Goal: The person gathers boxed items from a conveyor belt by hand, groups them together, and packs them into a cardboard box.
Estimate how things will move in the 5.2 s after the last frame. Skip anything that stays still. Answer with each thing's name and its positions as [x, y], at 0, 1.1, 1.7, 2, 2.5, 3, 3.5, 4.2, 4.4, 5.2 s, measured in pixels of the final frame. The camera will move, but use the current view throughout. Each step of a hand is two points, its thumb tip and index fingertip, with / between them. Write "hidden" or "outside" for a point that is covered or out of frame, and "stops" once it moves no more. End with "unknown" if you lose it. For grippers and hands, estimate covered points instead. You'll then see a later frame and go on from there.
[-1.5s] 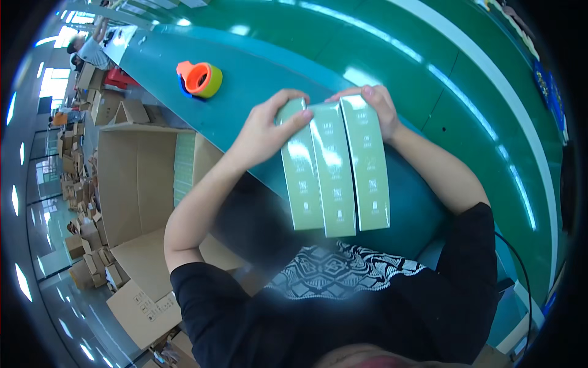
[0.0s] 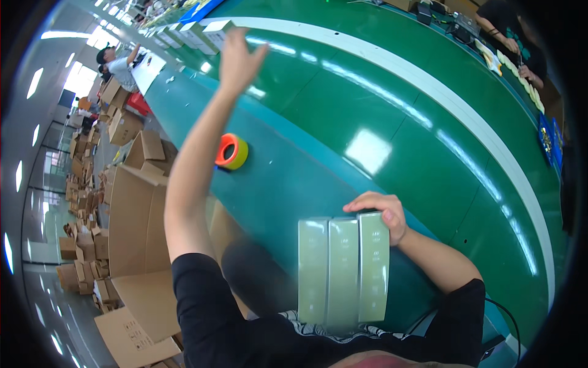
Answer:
light green product box: [373, 267] [377, 258] [367, 270] [390, 253] [386, 258] stops
light green product box: [343, 273] [344, 265] [339, 276] [361, 269] [356, 266] [355, 261] stops
light green product box: [312, 271] [312, 271] [315, 268] [338, 266] [327, 267] stops
light green product box: [219, 35] [289, 255] [302, 256] [314, 263] [300, 264] stops
left hand: [268, 44]/[246, 29] [284, 230]/[270, 201] [319, 273]/[290, 242] [376, 216]/[350, 166] [375, 222]/[355, 194] [373, 230]/[359, 192] [369, 218]/[347, 198] stops
right hand: [384, 213]/[354, 207] [407, 196]/[383, 177] [386, 256]/[399, 213] [425, 141]/[400, 135] [417, 168]/[374, 194] [420, 166]/[385, 191] [407, 159]/[380, 185] stops

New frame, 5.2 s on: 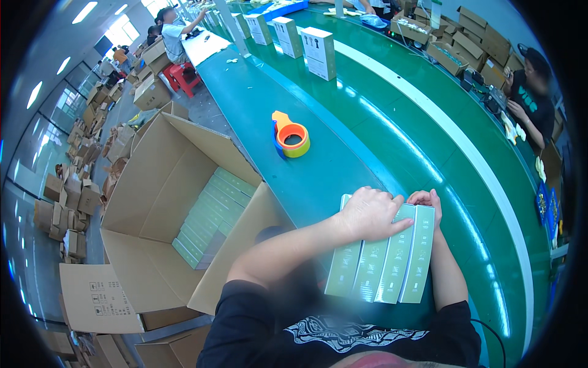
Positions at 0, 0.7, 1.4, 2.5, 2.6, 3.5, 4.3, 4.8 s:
light green product box: [418, 255] [418, 255] [418, 255] [398, 256] [357, 239] [238, 225] [226, 234] [231, 235]
light green product box: [395, 256] [395, 256] [395, 256] [372, 253] [314, 244] [232, 237] [226, 242] [237, 246]
light green product box: [371, 256] [371, 256] [371, 256] [347, 252] [280, 241] [219, 251] [216, 251] [226, 255]
light green product box: [345, 252] [345, 252] [345, 252] [338, 233] [274, 218] [214, 262] [216, 261] [228, 266]
light green product box: [319, 53] [319, 53] [331, 67] [242, 277] [175, 266] [195, 272] [196, 273] [207, 275]
right hand: [436, 187]/[412, 203] [453, 183]/[420, 187] [447, 185]/[413, 196] [394, 246]/[414, 204] [357, 234]/[385, 173] [204, 237]/[218, 230] [218, 259]/[211, 247] [232, 261]/[223, 250]

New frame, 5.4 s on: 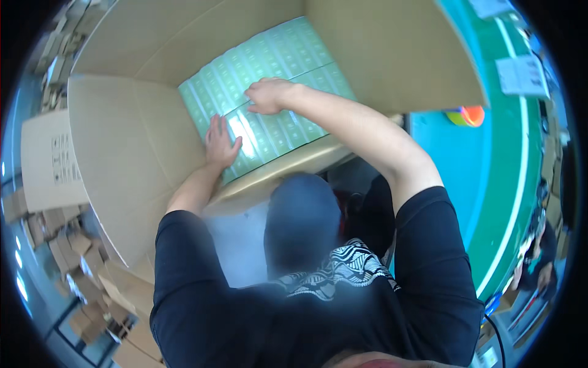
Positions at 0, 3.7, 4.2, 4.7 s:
left hand: [240, 137]/[222, 117] [474, 344]/[494, 329] [472, 352]/[512, 325] unknown

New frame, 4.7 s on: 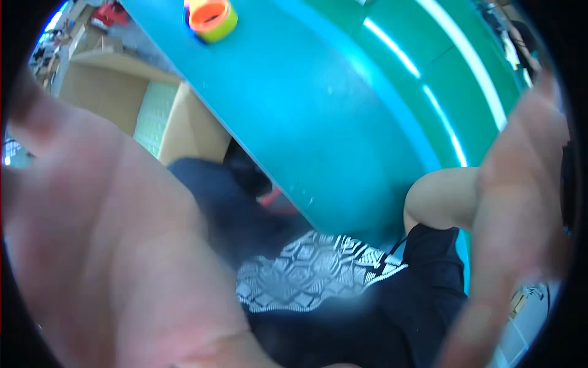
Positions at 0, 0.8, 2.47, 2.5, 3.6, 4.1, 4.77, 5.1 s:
light green product box: hidden [339, 76] [355, 119] [354, 119] [369, 124] stops
light green product box: hidden outside [316, 113] [314, 113] [331, 131] stops

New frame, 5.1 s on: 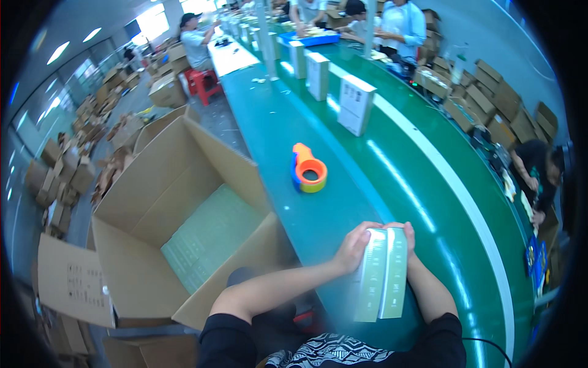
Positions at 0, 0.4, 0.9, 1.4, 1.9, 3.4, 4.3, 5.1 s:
light green product box: [356, 105] [356, 105] [356, 105] [356, 131] [341, 245] [351, 276] [359, 266] [359, 266]
light green product box: [317, 75] [317, 75] [317, 75] [317, 75] [317, 75] [346, 98] [337, 264] [386, 295]
left hand: [370, 232]/[380, 226] [370, 232]/[380, 226] [373, 233]/[383, 222] [370, 229]/[371, 209] [339, 186]/[347, 182] [360, 224]/[368, 234] [343, 223]/[350, 210] [389, 251]/[395, 246]
right hand: [409, 219]/[383, 229] [409, 219]/[384, 228] [390, 138]/[410, 117] [382, 118]/[393, 98] [349, 193]/[365, 191] [345, 100]/[359, 78] [393, 196]/[386, 205] [450, 267]/[443, 266]

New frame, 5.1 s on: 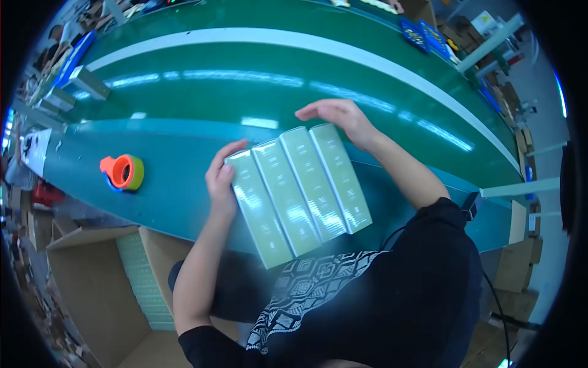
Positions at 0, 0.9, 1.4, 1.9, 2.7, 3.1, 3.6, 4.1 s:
light green product box: [343, 178] [343, 196] [353, 193] [341, 191] [341, 191] [341, 191] [350, 196] [353, 206]
light green product box: [313, 184] [317, 203] [327, 204] [312, 210] [312, 210] [312, 210] [325, 208] [327, 217]
light green product box: [286, 197] [289, 212] [300, 215] [285, 227] [285, 227] [285, 227] [299, 223] [300, 226]
light green product box: [258, 210] [262, 223] [274, 224] [260, 234] [260, 234] [260, 234] [271, 227] [272, 232]
light green product box: [91, 84] [91, 84] [91, 84] [91, 84] [120, 111] [225, 205] [243, 236] [245, 241]
left hand: [230, 163]/[241, 148] [234, 173]/[250, 165] [244, 171]/[265, 156] [230, 139]/[232, 134] [166, 154]/[148, 147] [244, 205]/[223, 167] [277, 245]/[234, 206] [283, 185]/[268, 160]
right hand: [310, 115]/[303, 120] [305, 151]/[298, 144] [333, 142]/[309, 132] [151, 81]/[147, 66] [103, 58]/[120, 44] [291, 117]/[281, 105] [328, 150]/[319, 133] [299, 163]/[302, 157]

